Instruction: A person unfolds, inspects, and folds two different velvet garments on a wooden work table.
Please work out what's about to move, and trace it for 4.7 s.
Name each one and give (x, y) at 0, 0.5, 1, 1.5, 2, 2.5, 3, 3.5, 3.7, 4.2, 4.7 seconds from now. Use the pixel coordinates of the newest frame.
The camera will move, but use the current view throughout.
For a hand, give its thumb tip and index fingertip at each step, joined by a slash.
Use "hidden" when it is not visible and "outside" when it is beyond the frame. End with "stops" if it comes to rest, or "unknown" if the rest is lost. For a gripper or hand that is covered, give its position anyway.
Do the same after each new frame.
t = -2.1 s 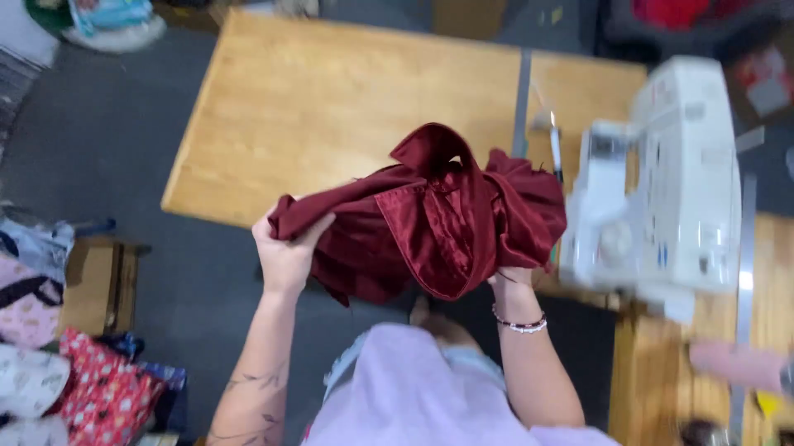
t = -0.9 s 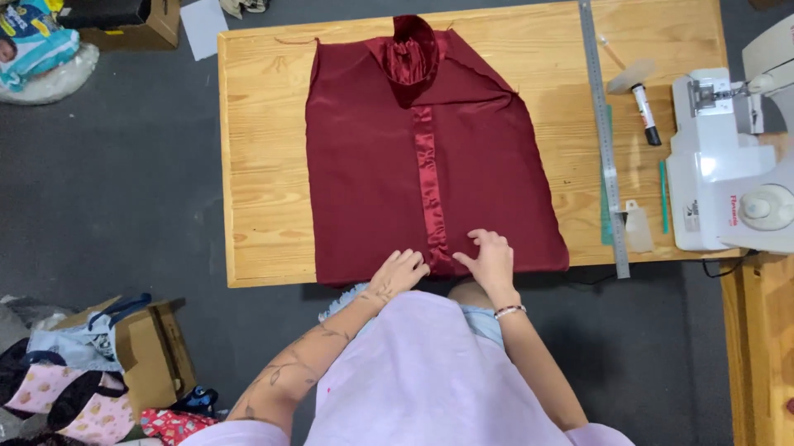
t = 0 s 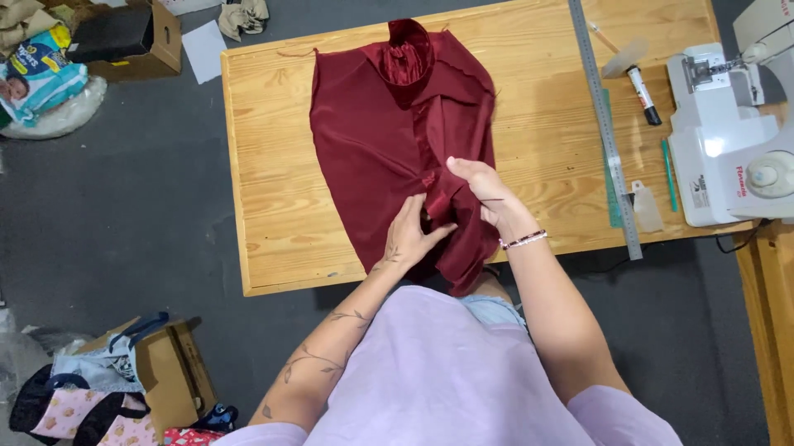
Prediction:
burgundy satin button-up garment: (416, 159) (412, 160) (408, 169) (421, 171) (440, 169) (411, 208) (417, 206) (435, 196) (426, 185) (430, 198) (428, 198)
left hand: (454, 232)/(432, 200) (389, 188)/(393, 180) (442, 236)/(424, 233) (421, 140)/(409, 120) (416, 91)/(422, 72) (406, 200)/(419, 160) (398, 192)/(405, 153) (401, 173)/(414, 171) (405, 203)/(404, 206) (410, 254)/(416, 247) (402, 254)/(404, 247)
right hand: (452, 161)/(448, 164) (452, 173)/(461, 161) (468, 207)/(448, 186) (459, 209)/(445, 189) (484, 187)/(499, 163) (444, 219)/(446, 196) (428, 249)/(437, 246) (406, 276)/(412, 270) (412, 233)/(406, 219) (447, 201)/(432, 187) (449, 200)/(438, 212)

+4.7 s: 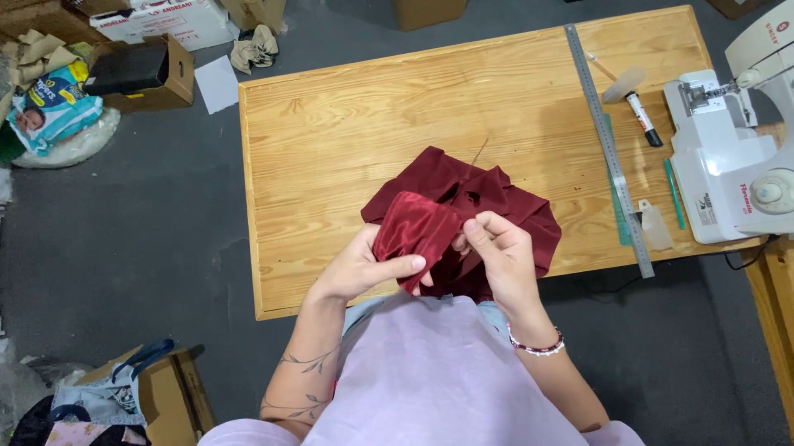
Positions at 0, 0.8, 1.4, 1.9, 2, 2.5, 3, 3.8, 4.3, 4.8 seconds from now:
burgundy satin button-up garment: (453, 217) (439, 227) (434, 232) (455, 219) (471, 210) (493, 186) (448, 214) (462, 242) (440, 220) (513, 163)
left hand: (430, 271)/(432, 265) (419, 259)/(403, 243) (382, 212)/(353, 187) (376, 188)/(344, 146) (388, 195)/(359, 154) (456, 176)/(450, 192) (404, 167)/(429, 171) (461, 205)/(495, 215) (370, 172)/(388, 171) (292, 62)/(298, 52)
right hand: (472, 219)/(461, 231) (447, 218)/(437, 212) (467, 198)/(466, 197) (510, 178)/(500, 179) (515, 161)/(502, 162) (581, 115)/(551, 99) (505, 196)/(519, 193) (421, 233)/(428, 231) (483, 216)/(485, 212) (771, 177)/outside

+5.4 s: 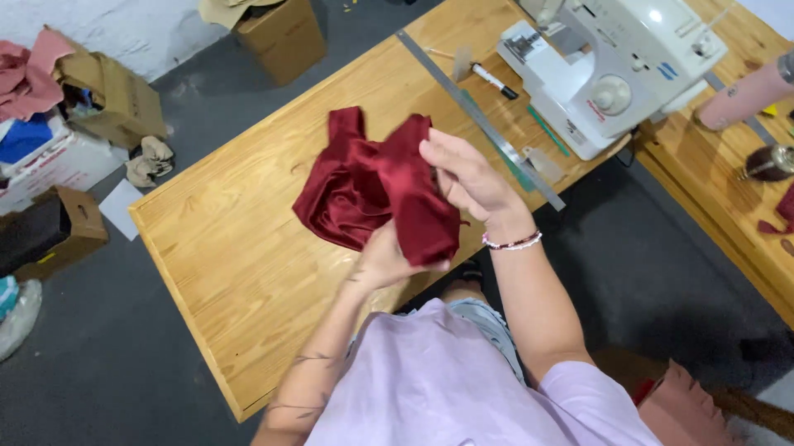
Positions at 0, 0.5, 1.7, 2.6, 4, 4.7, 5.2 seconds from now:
burgundy satin button-up garment: (385, 192) (374, 203) (365, 232) (245, 8) (371, 227) (370, 233) (368, 233)
left hand: (435, 267)/(418, 208) (352, 216)/(350, 226) (227, 327)/(233, 304) outside (346, 406)/(347, 393) (363, 404)/(357, 403) (350, 373)/(356, 364)
right hand: (417, 143)/(405, 137) (391, 227)/(400, 221) (548, 154)/(541, 148) outside (553, 261)/(536, 259) (518, 260)/(520, 260) (439, 325)/(437, 319)

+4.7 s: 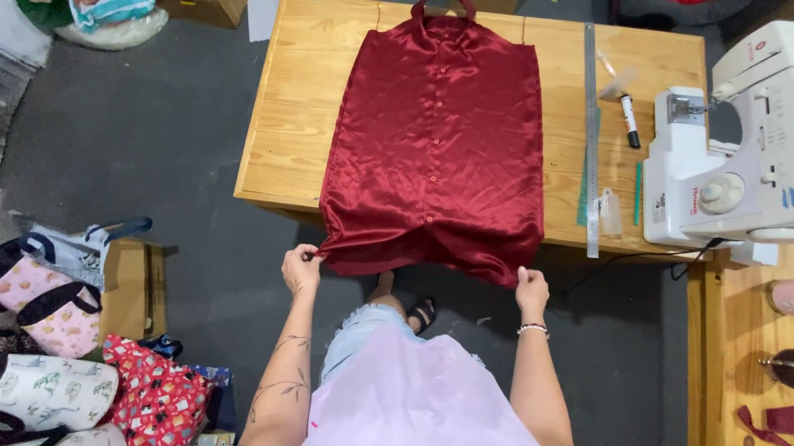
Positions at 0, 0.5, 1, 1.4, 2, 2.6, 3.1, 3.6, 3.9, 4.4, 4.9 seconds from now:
burgundy satin button-up garment: (434, 149) (436, 140) (436, 141) (437, 139) (437, 143) (436, 144) (437, 144) (442, 141) (445, 135) (448, 136) (452, 150)
left hand: (325, 259)/(321, 254) (338, 223)/(345, 224) (326, 227)/(335, 234) (365, 247)/(351, 246) (389, 267)/(379, 272) (354, 252)/(366, 255) (372, 287)/(371, 283) (338, 203)/(331, 199) (344, 197)/(338, 197) (346, 195)/(329, 190) (348, 207)/(334, 201)
right hand: (522, 269)/(522, 272) (423, 257)/(425, 253) (406, 244)/(412, 238) (413, 261)/(435, 237) (443, 247)/(445, 240) (452, 233)/(453, 220) (448, 270)/(448, 258) (539, 231)/(550, 229) (537, 225)/(542, 226) (536, 225)/(548, 223) (534, 238)/(544, 235)

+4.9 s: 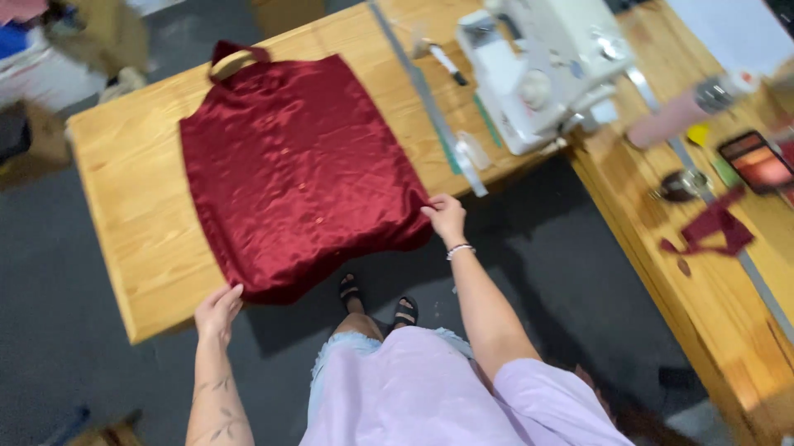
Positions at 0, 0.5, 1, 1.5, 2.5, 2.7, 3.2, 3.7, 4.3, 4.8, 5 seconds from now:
burgundy satin button-up garment: (301, 180) (305, 179) (302, 184) (296, 188) (272, 167) (270, 166) (280, 174) (287, 174) (275, 161) (272, 149) (268, 144)
left hand: (247, 281)/(233, 283) (251, 278)/(240, 279) (242, 284)/(233, 282) (227, 300)/(223, 304) (219, 284)/(214, 290) (218, 243)/(212, 258) (213, 225)/(206, 235) (204, 176)/(200, 182) (243, 116)/(221, 117) (250, 113)/(258, 116) (230, 92)/(250, 103)
right hand: (426, 207)/(432, 199) (423, 210)/(430, 204) (429, 204)/(439, 200) (438, 205)/(437, 202) (416, 210)/(426, 209) (394, 185)/(417, 190) (395, 167)/(408, 168) (358, 111)/(367, 110) (268, 104)/(281, 80) (265, 79)/(264, 79) (271, 79)/(277, 96)

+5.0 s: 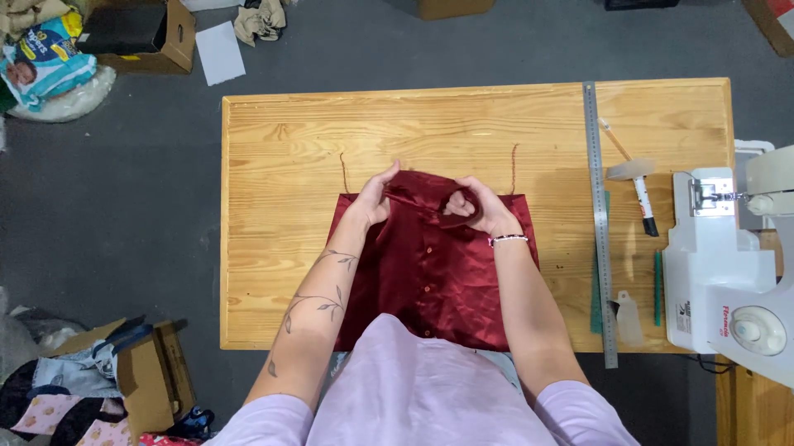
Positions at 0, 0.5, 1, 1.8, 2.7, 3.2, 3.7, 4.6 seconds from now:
left hand: (401, 161)/(413, 173) (402, 162)/(411, 174) (429, 188)/(411, 174) (401, 189)/(406, 195) (397, 205)/(398, 195) (401, 204)/(389, 185) (421, 203)/(419, 206) (394, 196)/(394, 185)
right hand: (455, 179)/(455, 202) (464, 165)/(460, 181) (455, 181)/(461, 173) (469, 189)/(460, 192) (471, 199)/(467, 188) (482, 178)/(473, 169) (472, 188)/(480, 176) (461, 199)/(461, 191)

